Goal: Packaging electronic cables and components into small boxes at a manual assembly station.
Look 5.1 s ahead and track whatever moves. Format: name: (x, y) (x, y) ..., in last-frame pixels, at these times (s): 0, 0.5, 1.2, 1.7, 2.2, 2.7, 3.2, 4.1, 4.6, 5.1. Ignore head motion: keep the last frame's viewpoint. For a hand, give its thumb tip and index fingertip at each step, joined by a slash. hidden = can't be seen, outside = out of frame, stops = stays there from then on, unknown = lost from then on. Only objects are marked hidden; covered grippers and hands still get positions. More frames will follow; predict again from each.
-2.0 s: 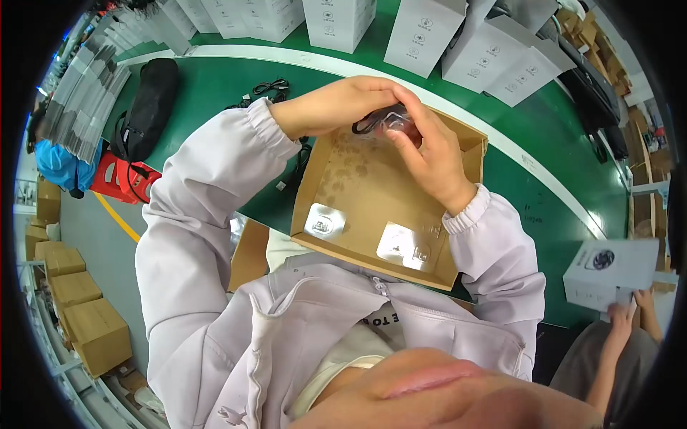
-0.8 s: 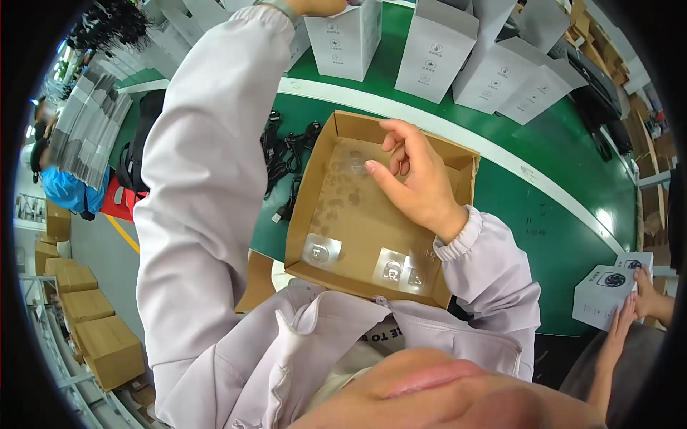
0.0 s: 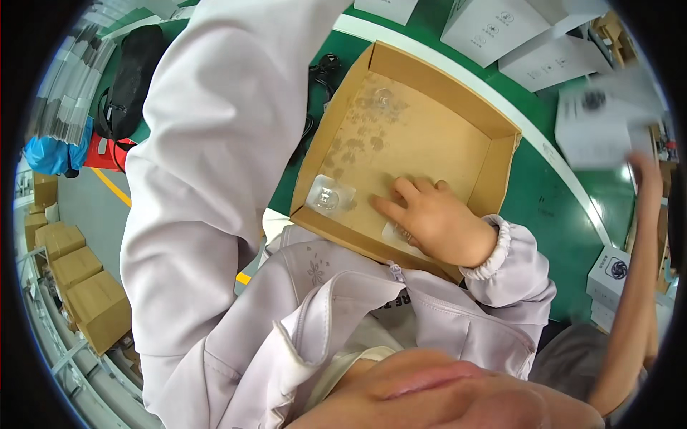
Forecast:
coiled black USB cable: hidden hidden (301, 41) (301, 41) (285, 69) (366, 101) outside outside outside hidden
clear adhesive hook: (397, 233) (399, 216) (379, 134) (365, 122) (353, 132) (352, 120) hidden hidden hidden hidden
white product box: (386, 8) outside outside stops
left hand: outside outside (308, 37)/(311, 23) (307, 10)/outside (277, 78)/(278, 66) (340, 117)/(347, 113) outside outside outside outside
right hand: (418, 230)/(388, 199) (396, 223)/(388, 199) (381, 152)/(382, 127) (379, 126)/(382, 118) (365, 128)/(369, 121) (368, 113)/(375, 109) (357, 110)/(360, 99) (319, 109)/(324, 99) (308, 101)/(313, 92) (293, 101)/(297, 92)

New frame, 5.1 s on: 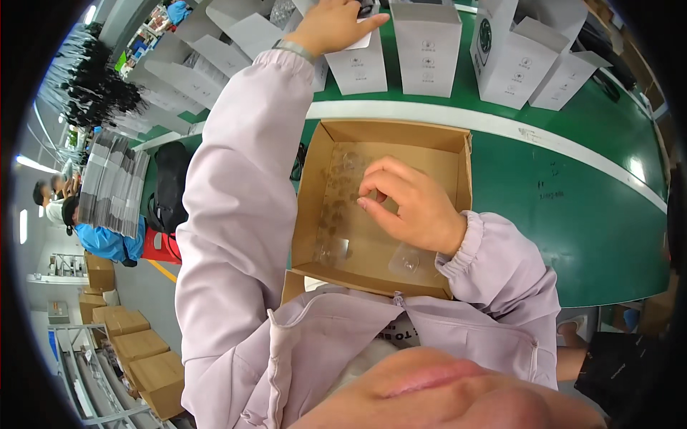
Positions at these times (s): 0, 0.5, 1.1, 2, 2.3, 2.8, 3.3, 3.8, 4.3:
coiled black USB cable: (298, 162) (287, 140) (277, 119) hidden hidden hidden hidden hidden hidden
coiled black USB cable: (262, 163) (262, 163) (262, 163) (262, 163) (262, 163) hidden hidden hidden (255, 147)
clear adhesive hook: (488, 267) (488, 267) (488, 267) (488, 267) (488, 267) (451, 245) (412, 223) (376, 202) (337, 199)
white product box: (357, 60) (313, 69) (262, 86) (262, 86) (262, 86) (262, 86) hidden hidden hidden
white product box: (426, 50) (426, 50) (426, 50) (426, 50) (330, 57) (330, 62) (335, 64) (288, 77) (255, 90)
left hand: (370, 16)/(359, 3) (365, 68)/(347, 30) (298, 133)/(288, 131) (283, 0)/outside (308, 33)/(302, 25) (313, 12)/(302, 3) (322, 20)/(313, 11) (310, 56)/(305, 41) (263, 145)/(248, 142)
right hand: (370, 205)/(372, 197) (410, 262)/(399, 243) (410, 263)/(399, 257) (385, 177)/(392, 147) (376, 179)/(383, 155) (410, 233)/(393, 211) (408, 239)/(398, 215) (389, 218)/(386, 214) (361, 196)/(350, 192)

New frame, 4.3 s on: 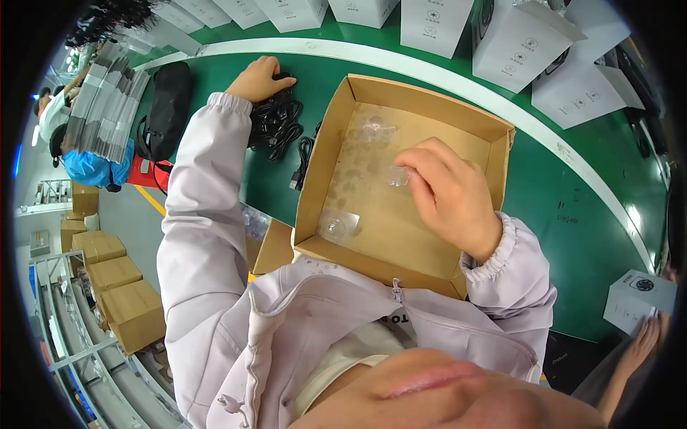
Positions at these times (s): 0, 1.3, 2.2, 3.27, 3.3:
shallow brown cardboard tray: (403, 182) (403, 182) (403, 182) (400, 163) (404, 164)
coiled black USB cable: hidden hidden (332, 113) (314, 97) (314, 97)
clear adhesive hook: (339, 226) (339, 226) (339, 226) (394, 150) (400, 150)
left hand: (289, 78)/(271, 70) outside (277, 79)/(270, 47) (305, 102)/(305, 91) (304, 102)/(304, 90)
right hand: (417, 175)/(408, 167) (433, 163)/(446, 133) (382, 228)/(355, 191) (381, 174)/(379, 136) (389, 169)/(393, 131)

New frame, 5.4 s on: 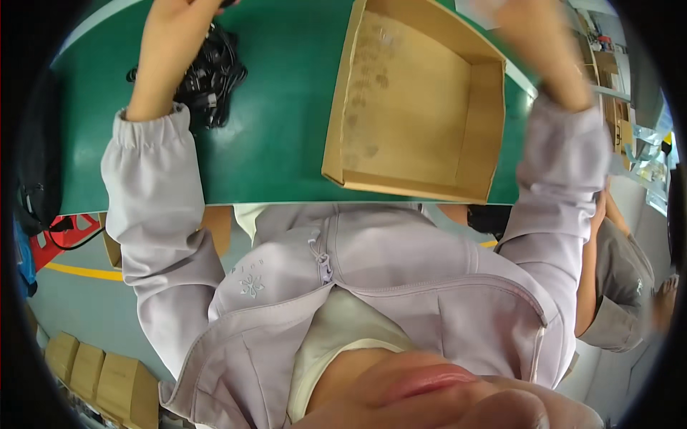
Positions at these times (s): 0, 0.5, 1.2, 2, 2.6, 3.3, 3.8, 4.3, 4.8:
shallow brown cardboard tray: (416, 105) (416, 105) (416, 105) (416, 105) (416, 105) (401, 179) (232, 208) (155, 192) (160, 154)
coiled black USB cable: (225, 3) outside hidden hidden hidden hidden hidden hidden hidden
clear adhesive hook: (386, 38) outside hidden hidden hidden hidden hidden hidden hidden

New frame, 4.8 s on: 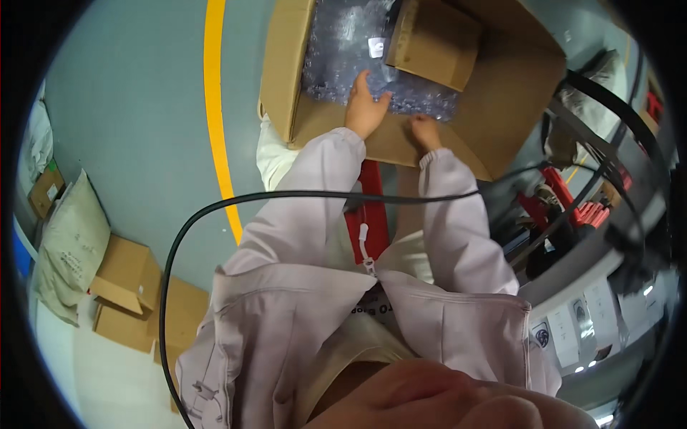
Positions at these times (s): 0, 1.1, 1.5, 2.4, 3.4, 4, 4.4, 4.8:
handful of clear adhesive hooks: hidden (382, 100) (450, 53) (450, 53) hidden hidden hidden hidden
handful of clear adhesive hooks: hidden hidden hidden (379, 98) (455, 61) stops
handful of clear adhesive hooks: hidden hidden hidden hidden (393, 84) (383, 96) (385, 105) (411, 108)
left hand: (393, 97)/(373, 72) (395, 80)/(374, 79) (422, 53)/(409, 51) (405, 66)/(383, 54) (389, 40)/(373, 18) (372, 69)/(351, 64) (382, 73)/(368, 79) (404, 72)/(398, 80)
right hand: (416, 122)/(416, 122) (397, 83)/(389, 87) (476, 94)/(469, 91) (404, 94)/(412, 83) (438, 93)/(435, 95) (417, 95)/(411, 96) (415, 88)/(403, 87) (429, 86)/(405, 84)

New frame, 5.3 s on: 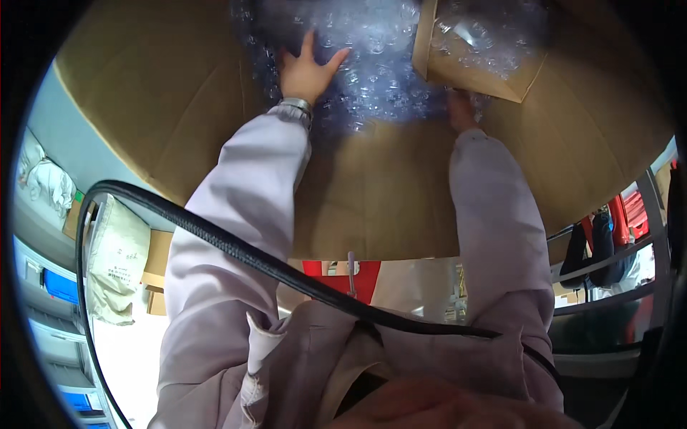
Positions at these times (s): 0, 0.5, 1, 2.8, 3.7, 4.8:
shallow brown cardboard tray: (480, 45) (480, 45) (480, 45) (357, 413) (434, 379) (434, 379)
handful of clear adhesive hooks: (370, 91) (339, 120) (457, 39) hidden hidden hidden
left hand: (337, 55)/(298, 40) (349, 70)/(335, 72) (396, 36)/(382, 31) unknown
right hand: (445, 84)/(441, 83) (358, 94)/(346, 89) (476, 84)/(465, 80) (385, 404)/(393, 398) (440, 366)/(452, 371) (451, 394)/(452, 398)

